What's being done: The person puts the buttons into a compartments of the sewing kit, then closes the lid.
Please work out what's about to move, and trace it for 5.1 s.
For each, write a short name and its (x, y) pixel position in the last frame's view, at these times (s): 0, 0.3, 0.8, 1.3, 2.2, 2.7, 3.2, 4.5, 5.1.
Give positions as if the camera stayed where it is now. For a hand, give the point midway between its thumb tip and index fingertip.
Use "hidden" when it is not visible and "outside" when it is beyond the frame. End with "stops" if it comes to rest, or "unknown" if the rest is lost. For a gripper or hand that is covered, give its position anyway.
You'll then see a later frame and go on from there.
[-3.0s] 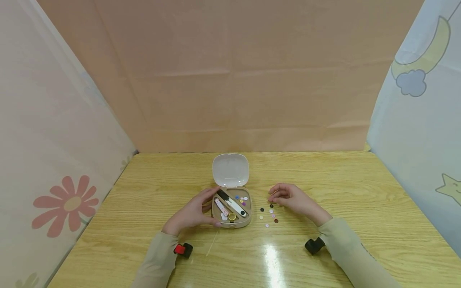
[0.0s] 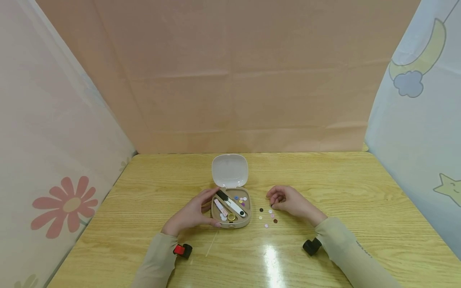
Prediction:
black button: (272, 206) (271, 206) (272, 204) (274, 201) (272, 196) (266, 194) (260, 192) (245, 194) (245, 195)
right hand: (275, 205) (274, 204) (275, 203) (276, 199) (277, 191) (271, 188) (264, 188) (248, 189) (248, 189)

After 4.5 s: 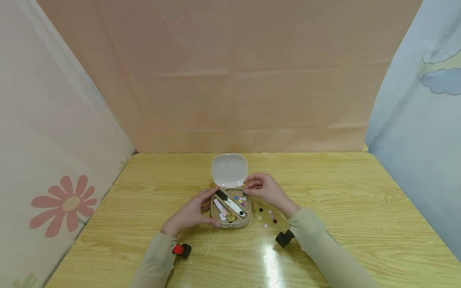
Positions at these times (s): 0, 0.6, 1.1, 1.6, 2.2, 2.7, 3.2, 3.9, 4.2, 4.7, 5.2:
right hand: (248, 189) (248, 189) (248, 189) (250, 189) (259, 191) (267, 196) (275, 202) (281, 209) (281, 212) (280, 217) (279, 220)

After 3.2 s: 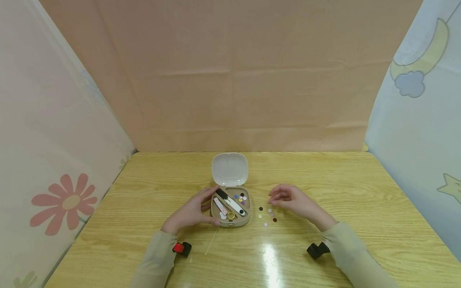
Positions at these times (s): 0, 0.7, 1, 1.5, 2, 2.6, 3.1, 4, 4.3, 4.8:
right hand: (275, 201) (281, 208) (281, 210) (280, 216) stops

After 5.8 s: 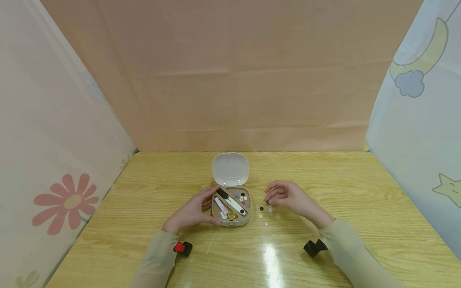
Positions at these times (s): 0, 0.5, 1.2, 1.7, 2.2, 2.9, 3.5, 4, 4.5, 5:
dark red button: (267, 203) (260, 194) (251, 192) (243, 193) (241, 194) stops
right hand: (271, 199) (263, 188) (252, 187) (246, 186) (244, 189) (245, 188) (250, 189) (257, 191) (267, 194) (272, 198)

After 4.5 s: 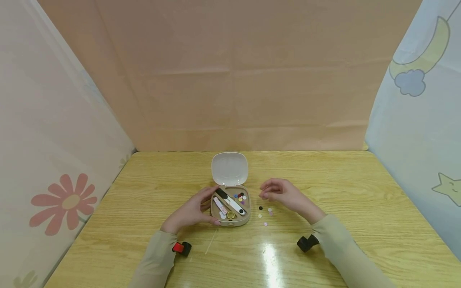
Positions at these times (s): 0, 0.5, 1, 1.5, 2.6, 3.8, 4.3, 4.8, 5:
right hand: (266, 194) (271, 198) (273, 201) (274, 203) (273, 207) stops

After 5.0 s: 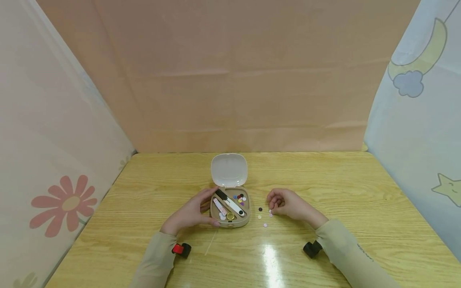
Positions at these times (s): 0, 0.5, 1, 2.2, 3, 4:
white button: (271, 211) (271, 211) (271, 210) (270, 197) (254, 194) (244, 198)
right hand: (274, 210) (273, 209) (274, 208) (273, 193) (257, 189) (247, 194)

